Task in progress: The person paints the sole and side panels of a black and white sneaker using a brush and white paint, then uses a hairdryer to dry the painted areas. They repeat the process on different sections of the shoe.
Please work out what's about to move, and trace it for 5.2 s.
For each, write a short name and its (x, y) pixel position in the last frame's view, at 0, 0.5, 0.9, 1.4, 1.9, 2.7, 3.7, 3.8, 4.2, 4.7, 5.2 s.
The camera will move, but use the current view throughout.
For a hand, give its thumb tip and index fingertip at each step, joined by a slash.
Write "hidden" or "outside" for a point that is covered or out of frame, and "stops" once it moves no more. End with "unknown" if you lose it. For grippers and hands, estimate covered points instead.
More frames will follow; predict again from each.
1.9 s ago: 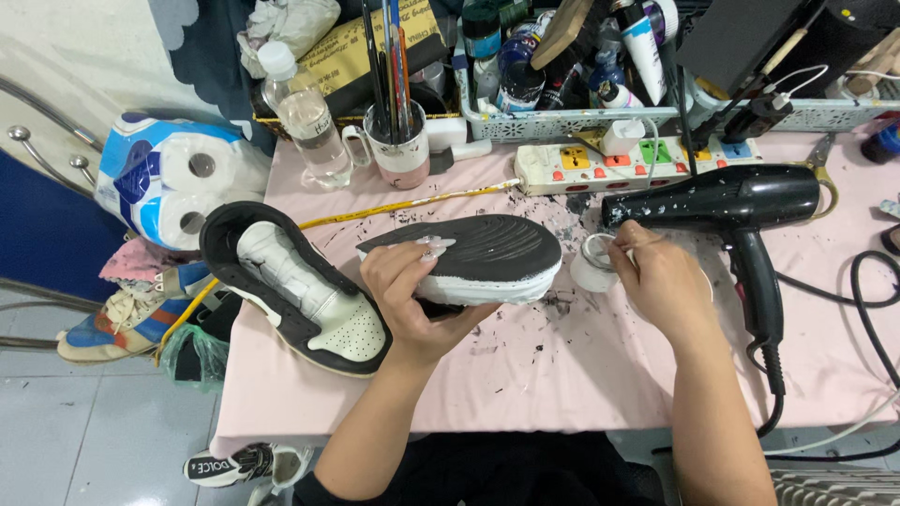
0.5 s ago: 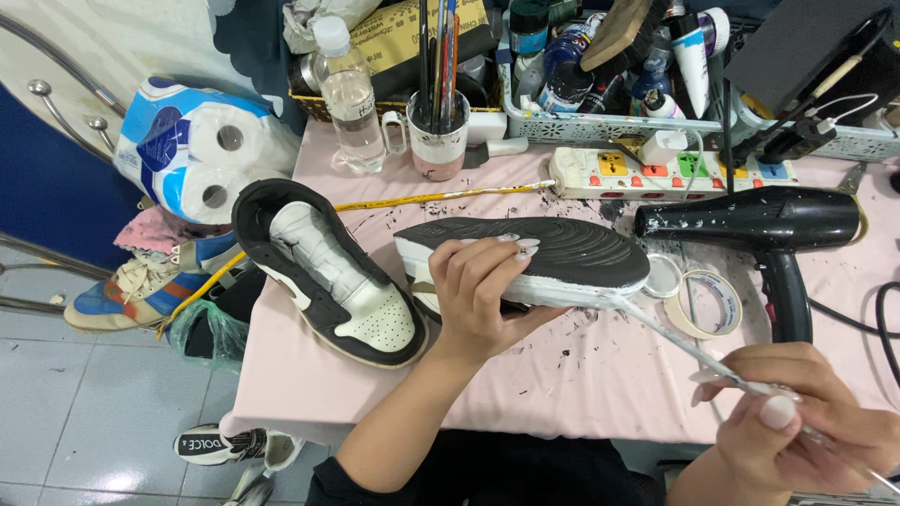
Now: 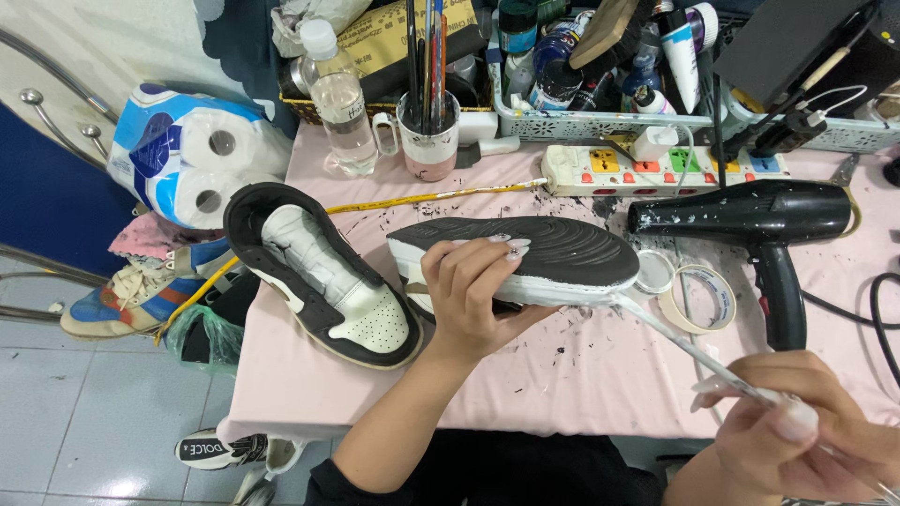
black and white sneaker with white-painted sole: (515, 264) (516, 263) (515, 264) (514, 263) (512, 264) (516, 266) (508, 270) (504, 270) (448, 274) (466, 282) (472, 292)
clear-handled paintbrush: (752, 394) (732, 401) (742, 378) (721, 393) (745, 391) (781, 367) (761, 335) (762, 326) (744, 336) (675, 335) (705, 370)
left hand: (565, 299)/(510, 265) (565, 297)/(509, 264) (564, 299)/(508, 264) (561, 299)/(506, 266) (559, 299)/(499, 268) (553, 301)/(489, 272) (548, 299)/(470, 271) (542, 299)/(465, 272) (461, 295)/(362, 239) (477, 294)/(392, 233) (455, 264)/(398, 235)
right hand: (762, 399)/(800, 406) (764, 423)/(787, 414) (792, 377)/(796, 381) (758, 405)/(776, 401) (788, 385)/(788, 391) (837, 352)/(818, 369) (788, 310)/(766, 329) (777, 304)/(761, 322) (795, 320)/(750, 344) (684, 315)/(681, 327) (755, 357)/(727, 368)

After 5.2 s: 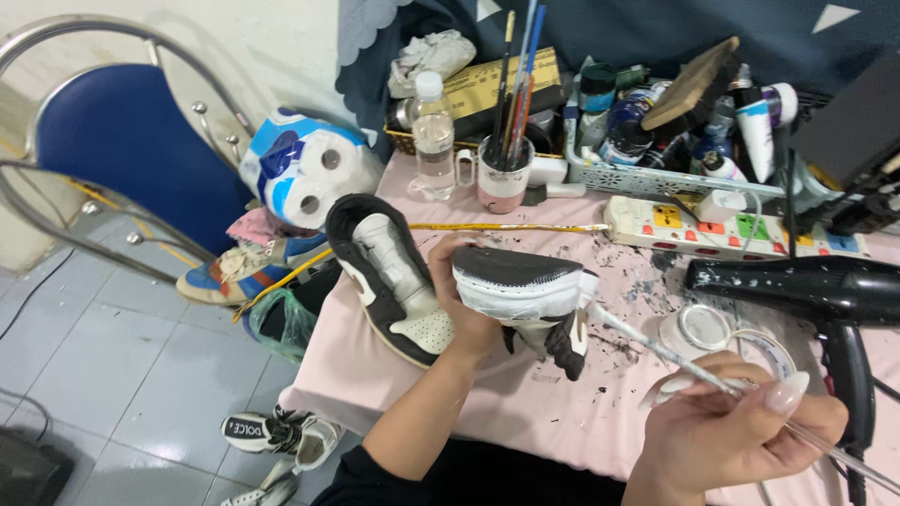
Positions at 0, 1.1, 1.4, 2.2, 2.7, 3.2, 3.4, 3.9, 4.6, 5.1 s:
black and white sneaker with white-painted sole: (523, 299) (530, 300) (518, 296) (499, 294) (492, 291) (501, 292) (505, 287) (505, 295) (516, 290) (530, 295)
clear-handled paintbrush: (738, 394) (792, 368) (800, 363) (848, 357) (759, 316) (747, 315) (745, 307) (756, 311) (681, 390) (694, 373)
left hand: (511, 273)/(465, 242) (439, 254)/(490, 238) (445, 247)/(504, 241) (459, 246)/(513, 249) (455, 246)/(505, 247) (449, 244)/(498, 240) (450, 244)/(499, 239) (422, 249)/(473, 221) (449, 250)/(492, 233) (478, 252)/(490, 227)
right hand: (787, 383)/(762, 397) (833, 391)/(818, 390) (840, 386)/(821, 383) (860, 354)/(849, 361) (715, 312)/(723, 311) (705, 314)/(712, 311) (710, 309)/(718, 312) (743, 302)/(751, 313) (636, 358)/(653, 358) (632, 334)/(647, 333)

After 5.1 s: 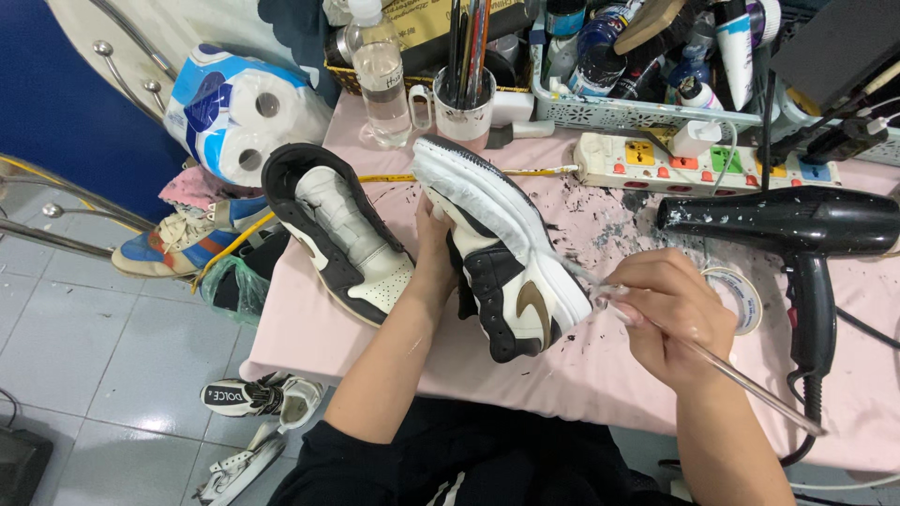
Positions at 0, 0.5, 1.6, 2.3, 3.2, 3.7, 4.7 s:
black and white sneaker with white-painted sole: (499, 250) (497, 245) (501, 248) (490, 243) (503, 234) (499, 235) (526, 223)
clear-handled paintbrush: (682, 342) (671, 365) (645, 316) (676, 339) stops
black hair dryer: (795, 225) (795, 225) (795, 225) (795, 225) (825, 162) (801, 128) (897, 152)
left hand: (439, 207)/(454, 176) (438, 201)/(455, 171) (438, 209)/(458, 171) (444, 213)/(425, 157) (430, 203)/(432, 165) (429, 202)/(435, 168) (498, 179)/(467, 143)
right hand: (610, 292)/(627, 291) (627, 334)/(644, 338) (590, 279)/(610, 276) (727, 305)/(743, 289) (804, 285)/(867, 260) (785, 254)/(850, 219) (850, 247)/outside

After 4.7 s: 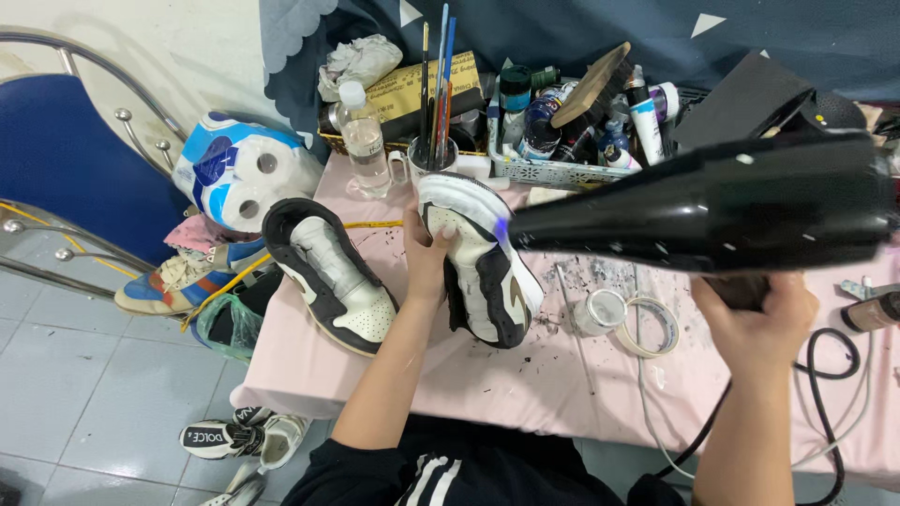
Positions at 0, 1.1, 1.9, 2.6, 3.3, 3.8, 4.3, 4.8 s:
black and white sneaker with white-painted sole: (478, 260) (472, 253) (547, 251) (499, 244) (495, 250) (487, 250) (482, 260) (488, 263)
black hair dryer: (731, 208) (725, 254) (820, 147) (806, 107) (820, 121) (802, 201) (695, 253) (694, 255)
left hand: (454, 226)/(432, 199) (436, 214)/(425, 194) (551, 266)/(497, 196) (508, 262)/(455, 192) (488, 262)/(456, 192) (464, 257)/(440, 189) (443, 242)/(458, 203) (448, 218)/(485, 222)
right hand: (701, 275)/(738, 266) (716, 303)/(743, 296) (868, 254)/(861, 257) (821, 212)/(858, 182) (826, 228)/(867, 206) (778, 281)/(790, 292) (711, 308)/(744, 300) (537, 336)/(562, 254)

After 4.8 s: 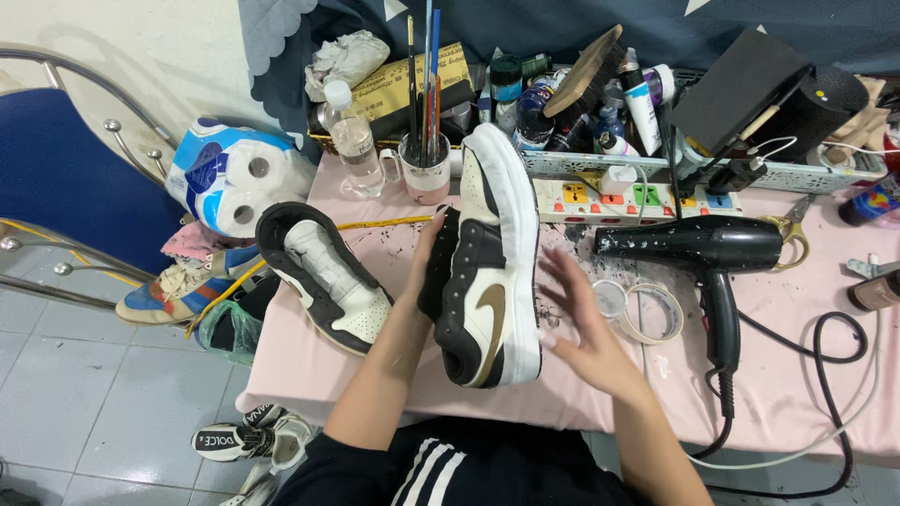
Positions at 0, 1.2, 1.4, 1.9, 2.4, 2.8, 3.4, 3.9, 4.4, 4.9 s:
black and white sneaker with white-painted sole: (485, 260) (517, 238) (517, 244) (529, 234) (511, 240) (509, 231) (487, 232) (464, 237) (457, 266) (449, 274)
small jar of white paint: (606, 299) (606, 299) (606, 299) (606, 299) (606, 299) (606, 299) (606, 299) (606, 299) (600, 295) (542, 290)
left hand: (443, 215)/(481, 218) (527, 234)/(481, 190) (530, 230)/(489, 190) (503, 267)/(496, 239) (506, 280)/(491, 237) (508, 286)/(493, 250) (492, 285)/(491, 270) (484, 329)/(468, 320) (467, 335)/(455, 331) (494, 341)/(470, 304)
right hand: (536, 335)/(560, 250) (486, 331)/(548, 260) (496, 327)/(543, 259) (572, 304)/(548, 253) (579, 286)/(537, 257) (559, 285)/(544, 254) (570, 282)/(568, 256) (596, 339)/(614, 318) (579, 312)/(627, 263) (562, 292)/(590, 236)

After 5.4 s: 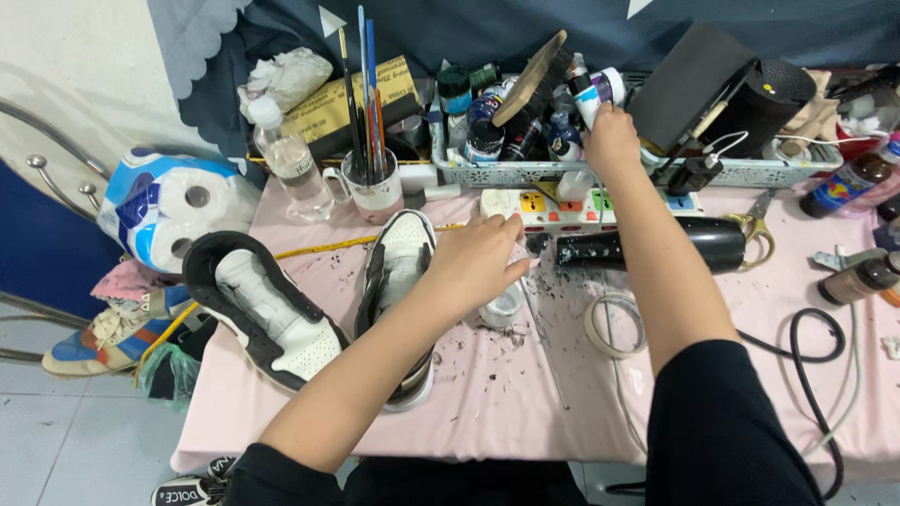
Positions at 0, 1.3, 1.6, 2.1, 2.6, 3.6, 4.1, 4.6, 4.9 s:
small jar of white paint: (502, 305) (502, 305) (502, 305) (502, 305) (502, 305) (502, 305) (502, 305) (489, 291) (503, 294)
white acrylic paint tube with blue band: (586, 101) (600, 313) (573, 278) (551, 281) (568, 291) (638, 278) (546, 245) (536, 244) (529, 242)
black paint tube cap: (578, 82) hidden (531, 333) (525, 337) (530, 346) (551, 329) (540, 338) stops
left hand: (528, 267)/(512, 233) (589, 382)/(555, 400) (548, 335)/(516, 319) (552, 339)/(523, 321) (556, 360)/(519, 342) (566, 345)/(550, 312) (503, 342)/(493, 328) (493, 314)/(470, 273) (509, 270)/(502, 242)
right hand: (584, 136)/(602, 114) (578, 312)/(586, 285) (563, 295)/(581, 249) (558, 304)/(563, 267) (548, 316)/(550, 274) (617, 283)/(632, 250) (525, 270)/(536, 243) (514, 266)/(527, 249) (518, 266)/(528, 238)

